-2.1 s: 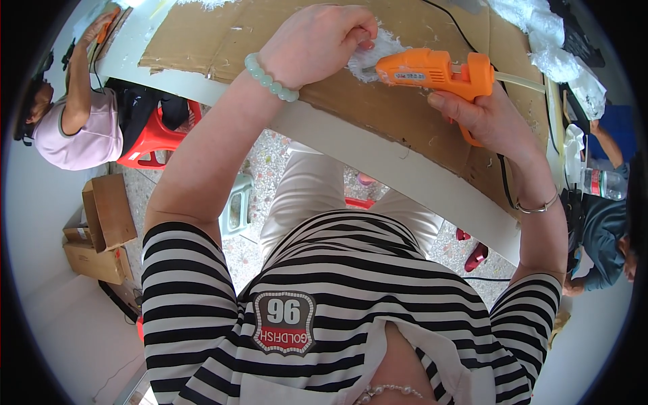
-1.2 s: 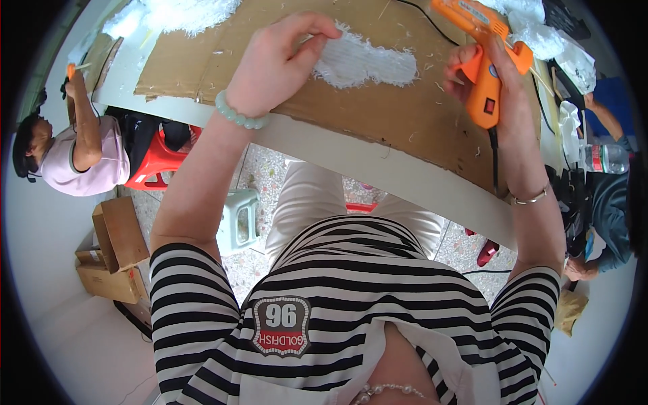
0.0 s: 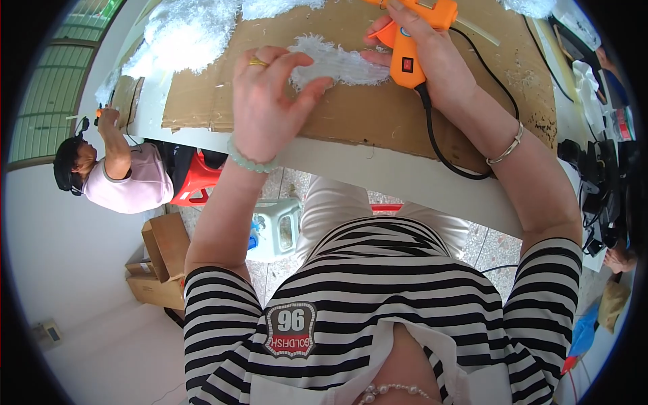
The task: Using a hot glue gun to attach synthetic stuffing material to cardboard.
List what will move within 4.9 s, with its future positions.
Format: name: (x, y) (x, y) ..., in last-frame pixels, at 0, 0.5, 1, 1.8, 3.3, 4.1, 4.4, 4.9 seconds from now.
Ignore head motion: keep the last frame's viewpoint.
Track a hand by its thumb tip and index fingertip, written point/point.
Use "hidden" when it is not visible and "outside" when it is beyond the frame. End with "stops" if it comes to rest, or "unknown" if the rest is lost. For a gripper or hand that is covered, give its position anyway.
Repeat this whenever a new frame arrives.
orange hot glue gun: (413, 20) (410, 17) (409, 18) (408, 18) (448, 35) (411, 50) (413, 52) (422, 58)
left hand: (314, 76)/(306, 67) (303, 52)/(297, 52) (305, 88)/(299, 87) (311, 83)/(299, 88) (317, 78)/(319, 59) stops

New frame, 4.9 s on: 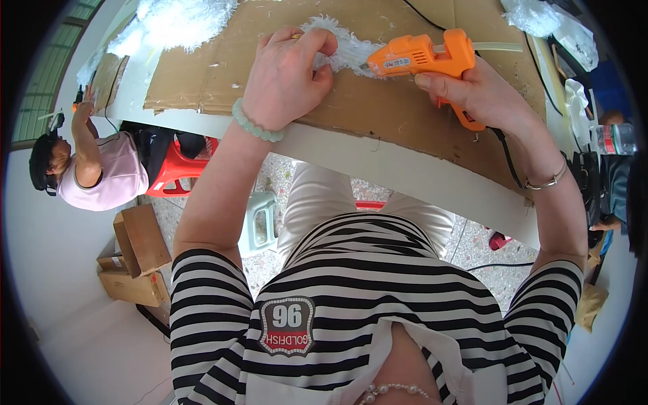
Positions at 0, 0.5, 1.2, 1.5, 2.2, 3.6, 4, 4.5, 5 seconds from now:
orange hot glue gun: (432, 60) (441, 64) (427, 54) (448, 58) (443, 65) (465, 73) stops
left hand: (316, 65)/(326, 50) (324, 64)/(331, 50) (323, 65)/(332, 52) (330, 69)/(331, 52) (327, 69)/(331, 51) (339, 72)/(338, 56) (336, 66)/(337, 56) stops
right hand: (416, 81)/(421, 82) (424, 84)/(428, 83) (410, 77)/(415, 75) (428, 79)/(431, 75) (428, 87)/(427, 77) (452, 97)/(454, 92) (449, 87)/(458, 86) (451, 94)/(457, 91) (450, 93)/(453, 88)

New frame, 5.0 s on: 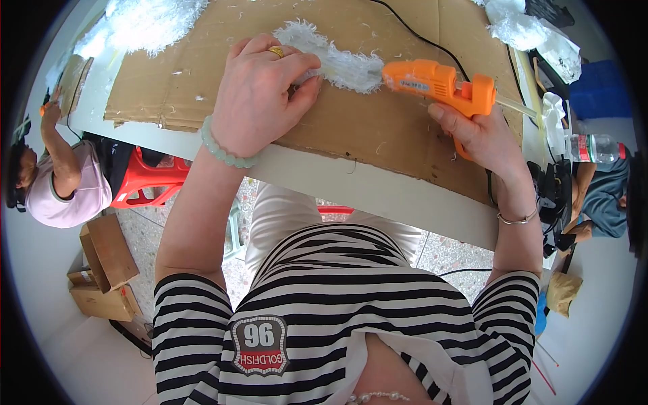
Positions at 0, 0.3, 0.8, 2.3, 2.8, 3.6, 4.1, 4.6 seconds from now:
orange hot glue gun: (447, 86) (448, 83) (448, 83) (473, 75) (477, 48) (463, 58) (462, 61) (465, 63)
white fluffy fabric piece: (330, 61) (331, 60) (331, 60) (331, 61) (340, 58) (333, 60) (330, 59) (315, 57)
left hand: (309, 77)/(311, 65) (309, 79)/(312, 66) (309, 80)/(311, 67) (295, 67)/(312, 56) (326, 89)/(334, 75) (315, 72)/(315, 67) (315, 60)/(309, 55) (259, 5)/(272, 21)
right hand: (430, 109)/(432, 102) (432, 103)/(433, 96) (430, 107)/(439, 101) (463, 92)/(447, 92) (476, 48)/(451, 66) (459, 52)/(432, 71) (454, 55)/(429, 74) (455, 57)/(428, 72)

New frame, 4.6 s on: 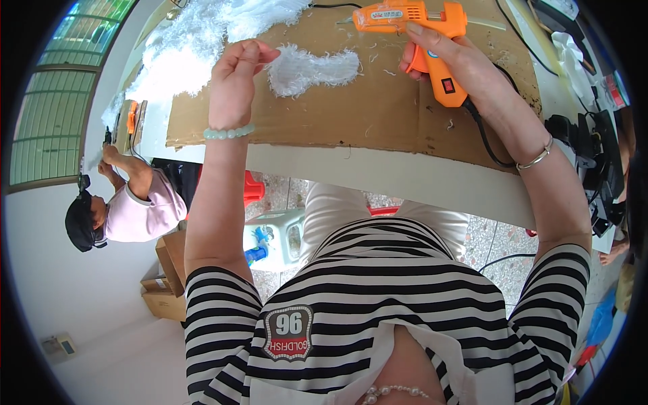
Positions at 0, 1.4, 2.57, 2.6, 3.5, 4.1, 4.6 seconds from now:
orange hot glue gun: (423, 27) (422, 24) (424, 23) (424, 23) (425, 21) (468, 1) hidden
white fluffy fabric piece: (311, 70) (309, 65) (299, 69) (298, 69) (279, 61) (271, 62) (271, 67)
left hand: (250, 45)/(267, 53) (306, 69)/(306, 68) (305, 73)/(314, 62) (304, 73)/(311, 64) (299, 94)/(289, 70) (319, 97)/(306, 71) (226, 78)/(235, 91)
right hand: (403, 26)/(399, 50) (405, 20)/(401, 51) (405, 20)/(400, 49) (405, 21)/(399, 48) (410, 22)/(408, 55) outside/(443, 7) unknown

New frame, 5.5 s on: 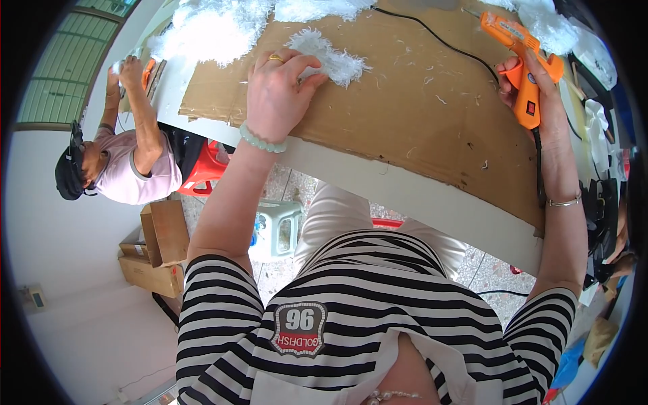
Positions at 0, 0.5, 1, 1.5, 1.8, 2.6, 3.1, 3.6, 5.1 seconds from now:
left hand: (316, 75)/(313, 68) (320, 65)/(315, 62) (310, 55)/(309, 49) (319, 59)/(316, 51) (318, 51)/(315, 44) (339, 65)/(326, 48) (314, 37)/(314, 41) (247, 50)/(253, 74) (315, 73)/(317, 60)
right hand: (526, 50)/(507, 64) (523, 51)/(502, 65) (519, 51)/(500, 66) (515, 51)/(497, 69) stops

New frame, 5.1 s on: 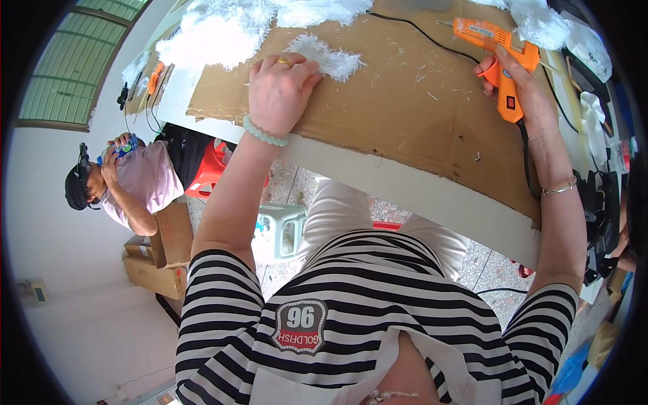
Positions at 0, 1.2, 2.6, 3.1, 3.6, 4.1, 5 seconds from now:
white fluffy fabric piece: (325, 58) (324, 63) (324, 63) (326, 69) (316, 40) (134, 4) hidden
left hand: (314, 75)/(316, 62) (288, 46)/(306, 26) (290, 43)/(313, 29) (306, 63)/(291, 53) (290, 26)/(289, 12) (126, 19)/(119, 16) (178, 36)/(177, 35)

